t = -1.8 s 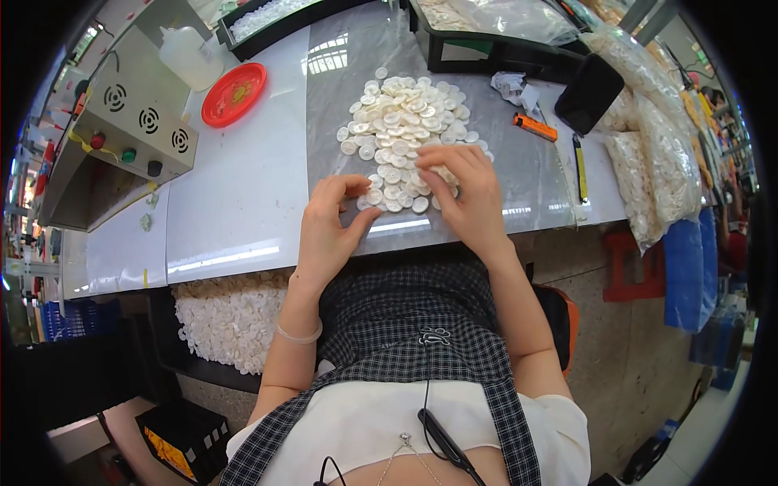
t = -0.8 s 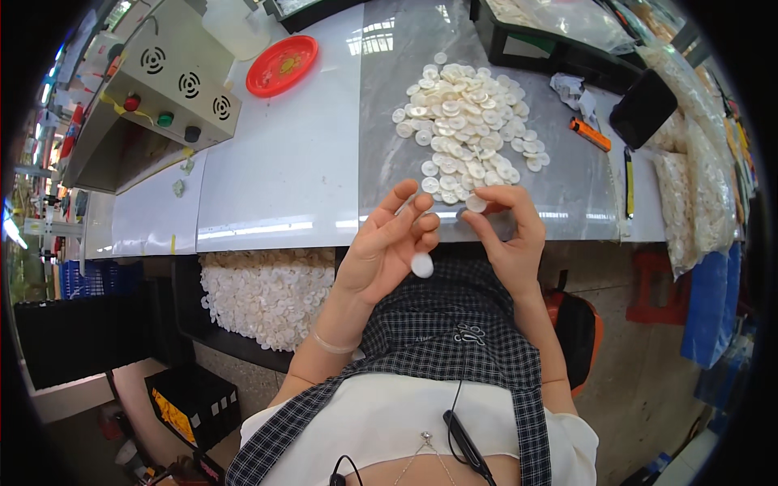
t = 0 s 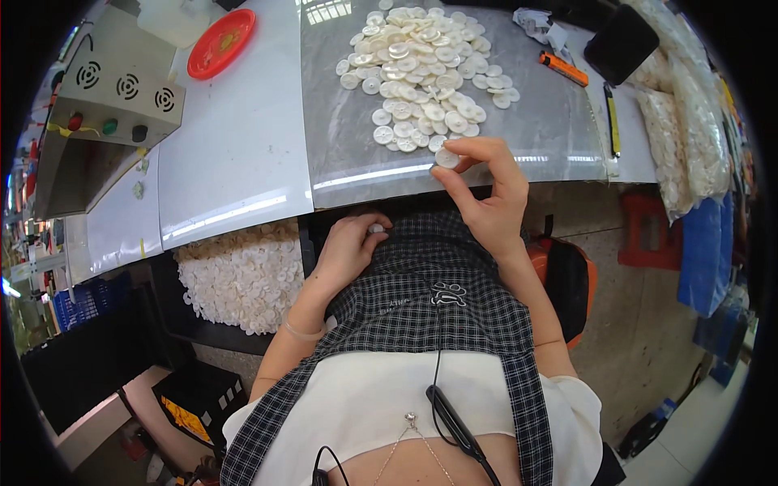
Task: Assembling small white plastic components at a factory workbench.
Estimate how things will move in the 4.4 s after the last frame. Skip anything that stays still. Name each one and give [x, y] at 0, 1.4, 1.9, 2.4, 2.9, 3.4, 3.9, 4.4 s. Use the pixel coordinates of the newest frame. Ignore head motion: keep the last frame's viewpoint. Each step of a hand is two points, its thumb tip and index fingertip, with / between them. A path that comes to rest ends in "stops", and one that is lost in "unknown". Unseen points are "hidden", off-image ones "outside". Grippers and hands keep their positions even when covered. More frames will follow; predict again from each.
handful of white plastic discs: hidden [406, 218] [394, 209] [387, 203] stops
white plastic disc: [377, 228] [406, 218] [394, 210] hidden hidden hidden hidden hidden
white plastic disc: [447, 157] [419, 199] [397, 193] hidden hidden hidden hidden hidden
white plastic disc: hidden [436, 142] [436, 142] [436, 141] [396, 185] [398, 186] hidden hidden
white plastic disc: hidden hidden hidden hidden hidden [425, 155] [402, 184] [384, 177]
white plastic disc: hidden hidden hidden hidden [399, 145] [399, 145] [399, 145] [378, 156]
left hand: [381, 241]/[385, 223] [387, 182]/[435, 199] [371, 180]/[420, 197] [392, 188]/[414, 174] [395, 197]/[405, 181] [396, 199]/[406, 178] [392, 198]/[403, 170] [354, 179]/[391, 172]
right hand: [440, 172]/[451, 146] [416, 223]/[421, 172] [454, 179]/[461, 150] [449, 158]/[448, 143] [429, 166]/[429, 141] [437, 168]/[436, 159] [426, 199]/[427, 189] [414, 172]/[411, 157]

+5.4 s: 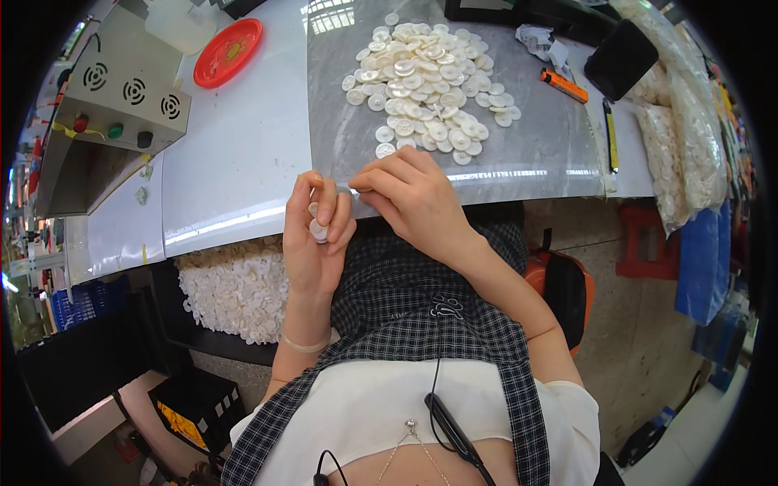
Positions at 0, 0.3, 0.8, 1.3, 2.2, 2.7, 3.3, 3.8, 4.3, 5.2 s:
handful of white plastic discs: [319, 225] [340, 234] hidden hidden [353, 223] [366, 216] [350, 214] [339, 225] [355, 217] [405, 252]
white plastic disc: [354, 191] [371, 192] [385, 207] [366, 202] hidden hidden hidden hidden hidden hidden
white plastic disc: hidden hidden hidden [394, 170] [390, 193] [388, 208] [376, 200] hidden hidden hidden
white plastic disc: [385, 151] [385, 151] [385, 151] [385, 151] [385, 151] [385, 151] [384, 157] [384, 163] [378, 197] hidden
left hand: [298, 179]/[323, 181] [325, 187]/[357, 178] [362, 209]/[392, 190] [342, 212]/[375, 186] [350, 195]/[366, 180] [389, 216]/[400, 197] [380, 216]/[377, 182] [311, 188]/[327, 190] [377, 211]/[382, 178] [401, 210]/[433, 217]
right hand: [370, 198]/[364, 184] [384, 204]/[387, 195] [391, 218]/[400, 209] [404, 189]/[401, 176] [414, 194]/[412, 191] [402, 215]/[406, 211] [390, 185]/[383, 174] [388, 177]/[382, 162] [394, 205]/[397, 201] [434, 207]/[435, 180]

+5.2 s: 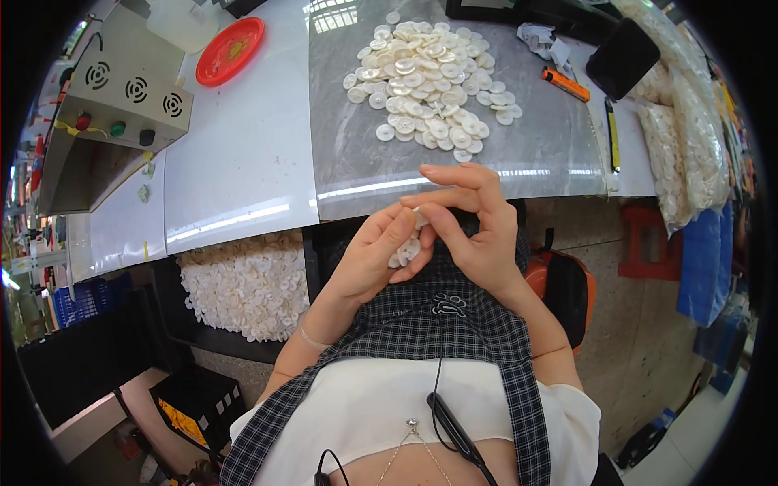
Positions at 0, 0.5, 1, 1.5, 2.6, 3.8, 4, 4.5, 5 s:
handful of white plastic discs: [406, 249] [395, 239] [392, 239] [416, 246] [405, 242] [384, 241] [387, 221] [387, 221] [370, 221]
white plastic disc: hidden hidden hidden hidden [411, 169] [420, 195] [421, 201] [416, 202] hidden
white plastic disc: hidden hidden hidden hidden hidden [422, 149] [422, 149] [419, 167] [414, 188]
left hand: [402, 207]/[435, 214] [382, 190]/[428, 193] [369, 192]/[421, 201] [408, 202]/[446, 211] [393, 195]/[433, 204] [375, 195]/[386, 210] [413, 212]/[406, 207] [423, 221]/[417, 188] [384, 200]/[392, 198]
right hand: [435, 205]/[436, 178] [454, 176]/[455, 164] [437, 208]/[437, 186] [444, 201]/[447, 175] [427, 220]/[444, 160] [431, 195]/[434, 181] [432, 193]/[443, 157] [436, 169]/[430, 156] [421, 205]/[436, 172]

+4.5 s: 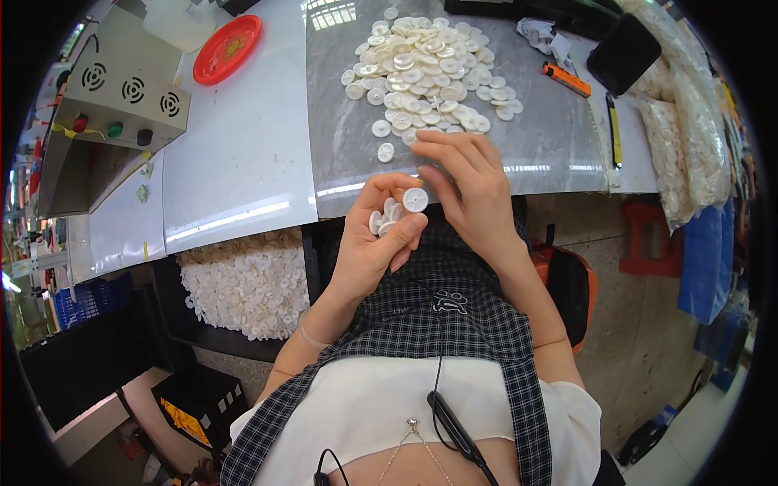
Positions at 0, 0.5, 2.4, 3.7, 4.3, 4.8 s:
handful of white plastic discs: [385, 219] [368, 220] [380, 237] [391, 238] [406, 254] [401, 250]
white plastic disc: [417, 164] [413, 185] hidden hidden hidden hidden
white plastic disc: hidden hidden hidden [461, 195] [428, 223] [418, 218]
white plastic disc: hidden hidden [414, 152] [438, 185] [437, 188] [455, 193]
white plastic disc: hidden hidden [395, 154] [415, 183] stops
left hand: [422, 219]/[416, 185] [382, 197]/[390, 196] [353, 187]/[410, 193] [392, 193]/[398, 219] [405, 207]/[444, 224] [389, 201]/[436, 217]
right hand: [435, 165]/[429, 152] [420, 203]/[434, 169] [423, 197]/[408, 163] [463, 200]/[468, 193] [445, 195]/[449, 168] [465, 203]/[467, 194]

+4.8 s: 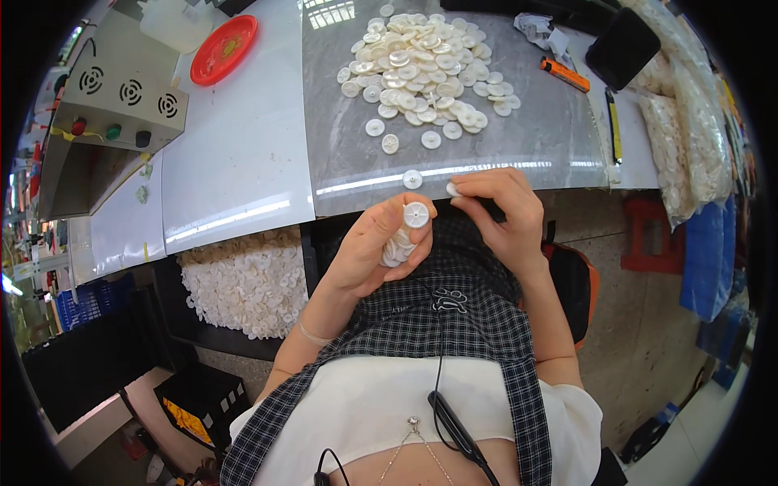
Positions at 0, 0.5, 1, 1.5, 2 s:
white plastic disc: [453, 190] [423, 217] [398, 202] [402, 211] hidden
white plastic disc: [412, 180] [412, 180] [426, 187] [442, 191] [425, 220]
left hand: [386, 198]/[434, 214] [403, 205]/[436, 223] [359, 186]/[418, 214] [364, 200]/[420, 220] [403, 209]/[442, 222]
right hand: [464, 200]/[466, 190] [435, 203]/[438, 180] [439, 207]/[437, 194] [449, 205]/[452, 196] [438, 207]/[443, 182]

